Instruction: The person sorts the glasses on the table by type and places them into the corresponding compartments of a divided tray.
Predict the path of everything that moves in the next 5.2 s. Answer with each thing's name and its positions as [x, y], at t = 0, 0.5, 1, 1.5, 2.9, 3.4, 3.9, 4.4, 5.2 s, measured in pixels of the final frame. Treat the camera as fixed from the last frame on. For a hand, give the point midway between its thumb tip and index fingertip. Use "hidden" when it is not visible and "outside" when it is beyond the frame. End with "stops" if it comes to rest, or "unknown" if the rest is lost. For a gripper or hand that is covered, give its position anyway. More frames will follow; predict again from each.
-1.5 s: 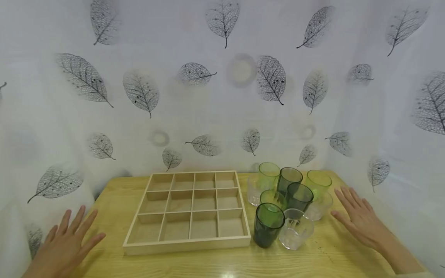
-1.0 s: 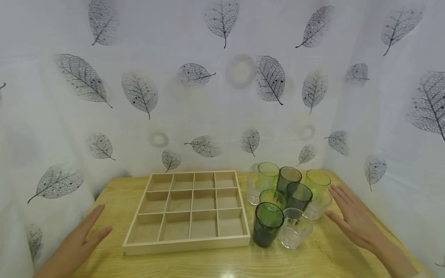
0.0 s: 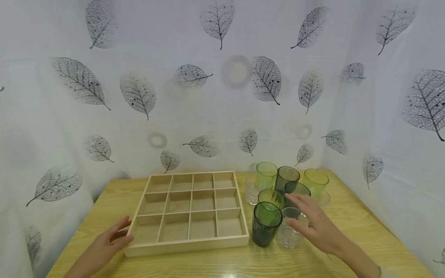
dark gray tumbler: [266, 224] [266, 224] [266, 224] [261, 220] [207, 184] [193, 173] [181, 168] [180, 176] [181, 175]
right hand: [286, 207] [269, 215] [263, 216] [260, 211] [203, 170] [190, 161] [179, 157] [178, 168] [188, 167]

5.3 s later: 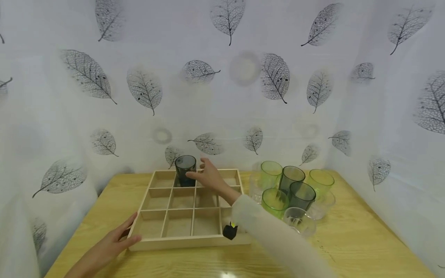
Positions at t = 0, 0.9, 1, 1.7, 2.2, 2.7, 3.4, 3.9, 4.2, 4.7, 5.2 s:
dark gray tumbler: [300, 197] [300, 197] [300, 197] [300, 197] [300, 197] [300, 197] [300, 197] [301, 196] [301, 196] [306, 195] [313, 188]
right hand: [194, 165] [228, 189] [233, 190] [275, 198] [307, 202] [320, 199] [307, 192] [301, 193] [301, 193] [308, 185] [318, 176]

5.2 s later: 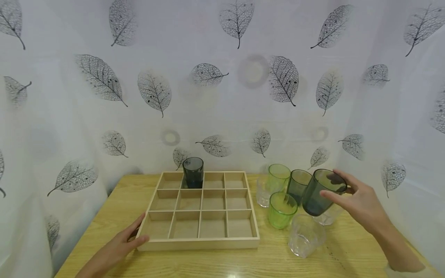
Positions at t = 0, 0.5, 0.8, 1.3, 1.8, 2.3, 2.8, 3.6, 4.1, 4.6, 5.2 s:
dark gray tumbler: [323, 192] [309, 189] [295, 186] [265, 180] [244, 175] [229, 170] [222, 165] [217, 168] [216, 172] stops
right hand: [328, 180] [314, 175] [298, 172] [265, 165] [243, 162] [227, 157] [221, 153] [214, 158] [214, 165] [222, 162] [239, 170]

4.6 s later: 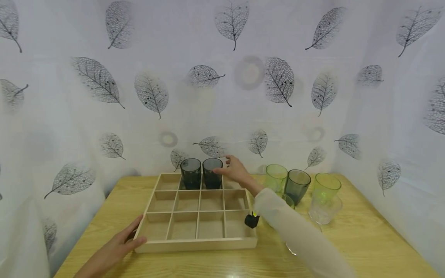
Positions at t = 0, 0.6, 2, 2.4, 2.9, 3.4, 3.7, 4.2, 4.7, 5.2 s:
right hand: [219, 163] [236, 171] [302, 186] [319, 188] [319, 183] [310, 179] [305, 177] [298, 179] [298, 177] [305, 172]

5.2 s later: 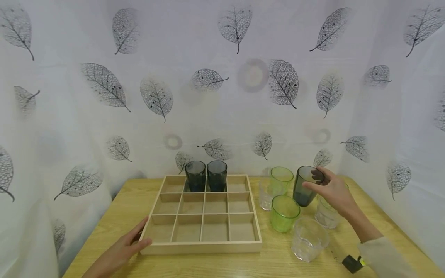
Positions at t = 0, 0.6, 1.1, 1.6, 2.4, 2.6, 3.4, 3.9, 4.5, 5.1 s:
dark gray tumbler: [307, 186] [312, 183] [299, 172] [274, 164] [240, 163] [238, 165] [238, 175] stops
right hand: [311, 175] [315, 170] [301, 156] [275, 149] [240, 150] [236, 155] [239, 167] [250, 165] [274, 179] [301, 198]

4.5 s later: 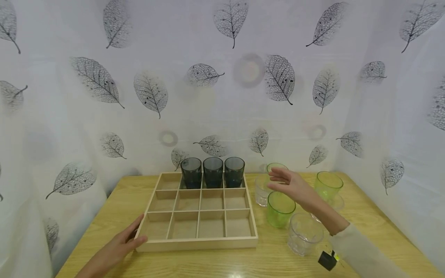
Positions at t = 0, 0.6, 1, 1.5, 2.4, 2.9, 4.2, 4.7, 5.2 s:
clear tumbler: [305, 235] [305, 235] [305, 235] [305, 235] [303, 237] [301, 240] [258, 230] [239, 212] [216, 200]
right hand: [270, 176] [297, 194] [312, 204] [318, 218] [307, 229] [305, 231] [261, 212] [240, 200] [218, 191]

